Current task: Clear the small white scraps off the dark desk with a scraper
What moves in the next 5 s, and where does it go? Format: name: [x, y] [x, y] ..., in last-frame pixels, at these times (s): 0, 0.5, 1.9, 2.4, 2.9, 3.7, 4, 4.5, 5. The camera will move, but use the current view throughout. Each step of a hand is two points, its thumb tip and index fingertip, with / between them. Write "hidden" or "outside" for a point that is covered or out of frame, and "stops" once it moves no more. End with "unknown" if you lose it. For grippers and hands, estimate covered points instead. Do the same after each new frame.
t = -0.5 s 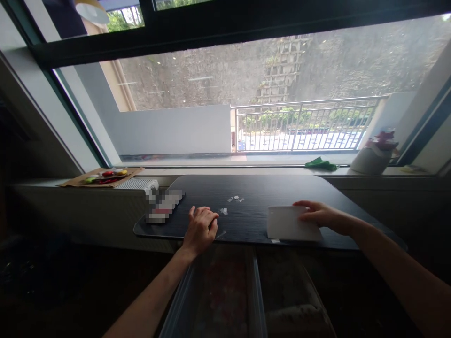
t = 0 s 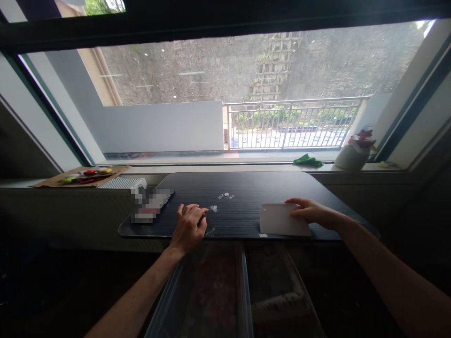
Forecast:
white plastic scraper: [284, 220] [286, 222] [262, 199] [263, 199] [244, 206] [229, 195] [222, 203] [230, 210] [233, 211]
small white scrap: [214, 207] [214, 207] [245, 215] [243, 210] [223, 216] [244, 211] [244, 211] hidden hidden
left hand: [203, 218]/[209, 213] [203, 218]/[209, 212] [204, 219]/[210, 217] [204, 219]/[209, 218] [203, 219]/[209, 218] [188, 216]/[193, 216] stops
right hand: [289, 216]/[282, 206] [290, 218]/[283, 208] [270, 195]/[261, 186] [272, 194]/[264, 184] [253, 199]/[246, 189] [233, 189]/[233, 183] [226, 196]/[225, 190] [235, 205]/[231, 196] [237, 207]/[233, 198]

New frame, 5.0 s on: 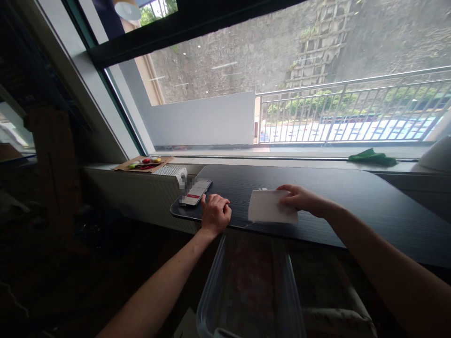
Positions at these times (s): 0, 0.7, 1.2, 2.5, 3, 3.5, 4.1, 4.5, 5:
white plastic scraper: [272, 207] [274, 212] [275, 213] [275, 217] [279, 204] [286, 211] [286, 198] [289, 206] [283, 222]
small white scrap: hidden hidden hidden hidden hidden hidden [261, 210] [257, 219] [254, 231]
left hand: [226, 206]/[230, 206] [226, 206]/[230, 206] [226, 206]/[230, 207] [226, 206]/[230, 207] [230, 210]/[233, 215] [243, 231]/[246, 232] [239, 232]/[246, 230] [228, 226]/[230, 214] [228, 226]/[231, 214]
right hand: [278, 204]/[273, 193] [280, 209]/[274, 197] [281, 210]/[274, 198] [284, 211]/[275, 198] [293, 204]/[283, 192] [301, 210]/[289, 197] [301, 198]/[293, 185] [301, 204]/[294, 194] [294, 217]/[287, 207]

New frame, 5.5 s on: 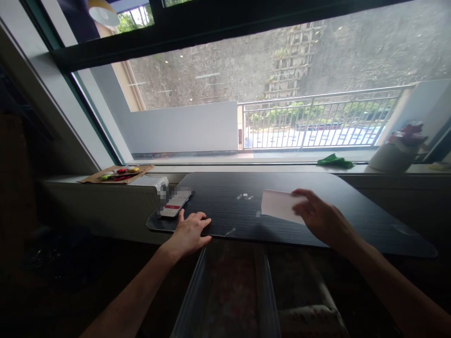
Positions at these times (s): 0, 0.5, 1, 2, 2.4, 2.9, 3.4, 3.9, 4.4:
white plastic scraper: [283, 206] [283, 204] [288, 206] [307, 218] [305, 217] [304, 225] [304, 223] [279, 209] [273, 219]
small white scrap: [259, 214] [263, 213] [265, 212] [278, 225] [278, 226] [282, 253] hidden hidden hidden
left hand: [209, 235]/[213, 223] [207, 235]/[213, 223] [207, 235]/[212, 224] [252, 220]/[253, 217] [223, 211]/[227, 206] stops
right hand: [299, 206]/[291, 194] [296, 206]/[288, 195] [303, 205]/[296, 194] [320, 215]/[313, 202] [316, 213]/[307, 201] [310, 222]/[301, 210] [313, 216]/[303, 204] [290, 207]/[283, 195] [283, 215]/[277, 205]

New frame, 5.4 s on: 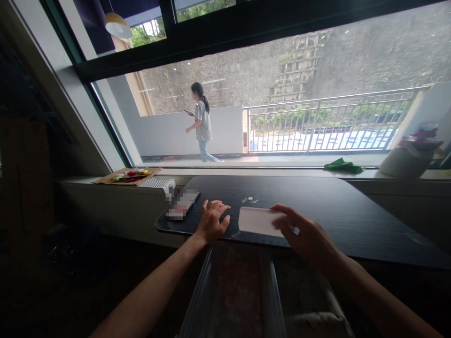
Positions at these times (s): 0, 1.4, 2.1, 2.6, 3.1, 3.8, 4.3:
white plastic scraper: [264, 222] [271, 232] [277, 204] [280, 201] [275, 203] [264, 192] [280, 205]
right hand: [278, 224]/[268, 212] [280, 227]/[275, 219] [285, 205]/[281, 193] [290, 198]/[284, 189] [285, 201]/[279, 191] [274, 190]/[269, 183] [291, 201]/[284, 192]

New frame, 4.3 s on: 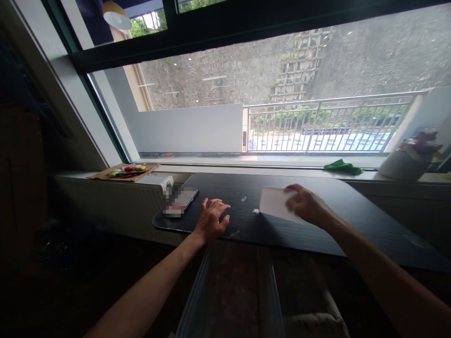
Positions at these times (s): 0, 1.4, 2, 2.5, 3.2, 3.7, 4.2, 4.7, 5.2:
white plastic scraper: [280, 205] [292, 216] [312, 220] [302, 213] [308, 218] [305, 221] [306, 223] [287, 209] [292, 212]
small white square scrap: [256, 211] [254, 224] stops
small white scrap: hidden [265, 224] [281, 231] [278, 225] hidden hidden hidden hidden hidden
left hand: [226, 217]/[231, 210] [249, 224]/[252, 219] [247, 224]/[251, 220] [247, 225]/[252, 223] [289, 222]/[287, 215] [255, 201]/[253, 200] unknown
right hand: [291, 201]/[284, 191] [302, 211]/[294, 200] [326, 215]/[313, 203] [317, 211]/[306, 198] [324, 217]/[318, 203] [320, 219]/[316, 210] [317, 220]/[314, 212] [299, 208]/[292, 198] [302, 208]/[296, 201]

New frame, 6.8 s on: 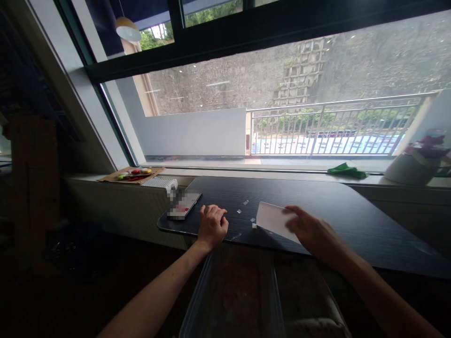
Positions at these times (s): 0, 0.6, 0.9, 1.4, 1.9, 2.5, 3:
white plastic scraper: [279, 222] [293, 238] [303, 240] [290, 243] [278, 249] [270, 233] [276, 233]
right hand: [292, 221]/[282, 212] [309, 233]/[302, 223] [316, 235]/[311, 225] [301, 239]/[296, 228] [290, 242]/[284, 230] [281, 231]/[272, 222] [285, 230]/[280, 217]

